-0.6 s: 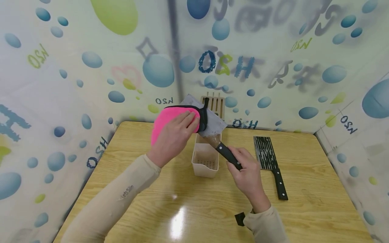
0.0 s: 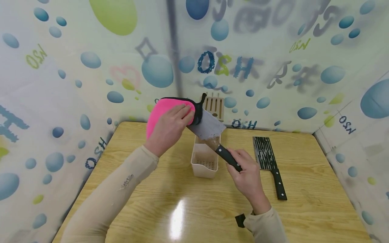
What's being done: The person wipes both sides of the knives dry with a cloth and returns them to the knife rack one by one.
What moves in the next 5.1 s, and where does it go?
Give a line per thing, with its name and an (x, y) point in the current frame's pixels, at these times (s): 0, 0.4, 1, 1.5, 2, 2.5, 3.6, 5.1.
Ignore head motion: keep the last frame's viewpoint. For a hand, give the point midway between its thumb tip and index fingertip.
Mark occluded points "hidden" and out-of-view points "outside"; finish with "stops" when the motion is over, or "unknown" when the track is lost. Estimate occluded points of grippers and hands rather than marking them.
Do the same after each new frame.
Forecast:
pink cloth with black edging: (172, 115) (170, 112) (178, 119) (186, 124) (191, 127) (192, 127) (173, 114) (189, 128)
left hand: (186, 116) (184, 110) (193, 122) (200, 128) (206, 132) (206, 131) (181, 111) (201, 128)

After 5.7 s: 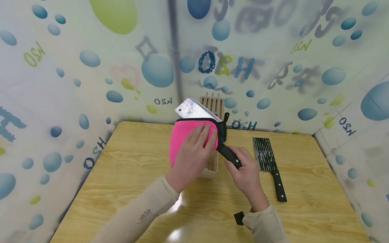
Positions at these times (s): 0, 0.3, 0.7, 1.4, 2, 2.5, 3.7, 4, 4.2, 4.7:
pink cloth with black edging: (195, 139) (198, 144) (196, 145) (184, 136) (174, 128) (177, 127) (189, 131) (185, 129) (182, 127) (179, 126)
silver cleaver with black handle: (214, 134) (214, 133) (213, 134) (213, 137) (213, 138) (213, 139) (211, 143) stops
left hand: (208, 137) (212, 143) (210, 143) (194, 131) (184, 124) (188, 123) (201, 132) (196, 130) (194, 128) (190, 125)
right hand: (223, 153) (223, 152) (221, 153) (220, 157) (221, 159) (220, 159) (218, 160) stops

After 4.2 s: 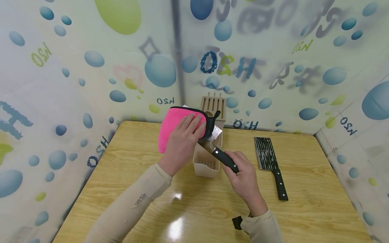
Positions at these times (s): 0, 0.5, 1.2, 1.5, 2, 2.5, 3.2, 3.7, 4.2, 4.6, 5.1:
pink cloth with black edging: (185, 126) (182, 125) (177, 121) (174, 120) (172, 121) (177, 126) (185, 133) (193, 138) (200, 142) (204, 145) (204, 144)
silver cleaver with black handle: (211, 140) (211, 140) (211, 140) (212, 139) (214, 138) (214, 137) (216, 135) stops
left hand: (196, 127) (193, 124) (187, 119) (183, 116) (182, 117) (187, 123) (195, 131) (204, 134) (211, 140) (217, 146) (215, 145)
right hand: (219, 158) (219, 158) (219, 159) (220, 158) (223, 157) (223, 157) (224, 156) (224, 154) stops

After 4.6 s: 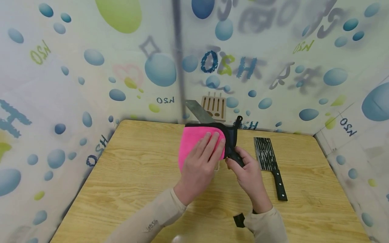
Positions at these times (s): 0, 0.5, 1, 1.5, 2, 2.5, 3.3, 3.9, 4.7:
pink cloth with black edging: (204, 145) (205, 144) (201, 134) (193, 125) (185, 116) (182, 115) (194, 127) (191, 126) (179, 123)
left hand: (217, 146) (215, 145) (209, 135) (198, 125) (189, 116) (187, 115) (200, 127) (199, 126) (186, 122)
right hand: (224, 152) (225, 154) (229, 154) (231, 156) (232, 157) (232, 157) (238, 154) (237, 155) (240, 156)

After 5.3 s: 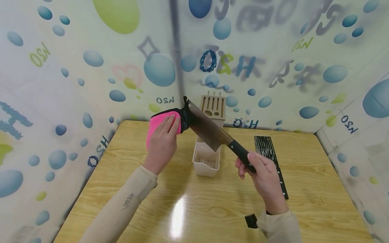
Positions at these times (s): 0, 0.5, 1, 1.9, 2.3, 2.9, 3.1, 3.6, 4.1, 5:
pink cloth with black edging: (167, 126) (156, 136) (155, 147) (158, 156) stops
silver cleaver with black handle: (221, 136) (220, 139) (221, 140) (231, 134) (237, 130) (244, 119) (248, 115) (253, 106) (251, 102) (242, 95)
left hand: (173, 123) (163, 132) (162, 143) (165, 153) (178, 143) (195, 140) (193, 142) stops
right hand: (241, 157) (240, 158) (241, 155) (251, 146) (257, 141) (264, 131) (267, 126) (269, 112) (267, 100) (257, 86)

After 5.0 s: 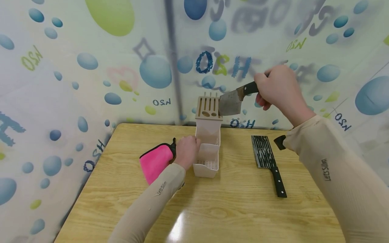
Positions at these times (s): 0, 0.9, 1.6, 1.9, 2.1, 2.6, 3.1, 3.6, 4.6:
silver cleaver with black handle: (239, 96) (230, 96) (225, 96) (224, 97) (223, 99) stops
left hand: (193, 144) (193, 144) (193, 144) (193, 144) (193, 144) (193, 144) (193, 144) (193, 144) (183, 138)
right hand: (254, 86) (240, 80) (229, 83) (228, 83) (227, 85) (224, 88) (222, 89) (222, 89) (256, 138)

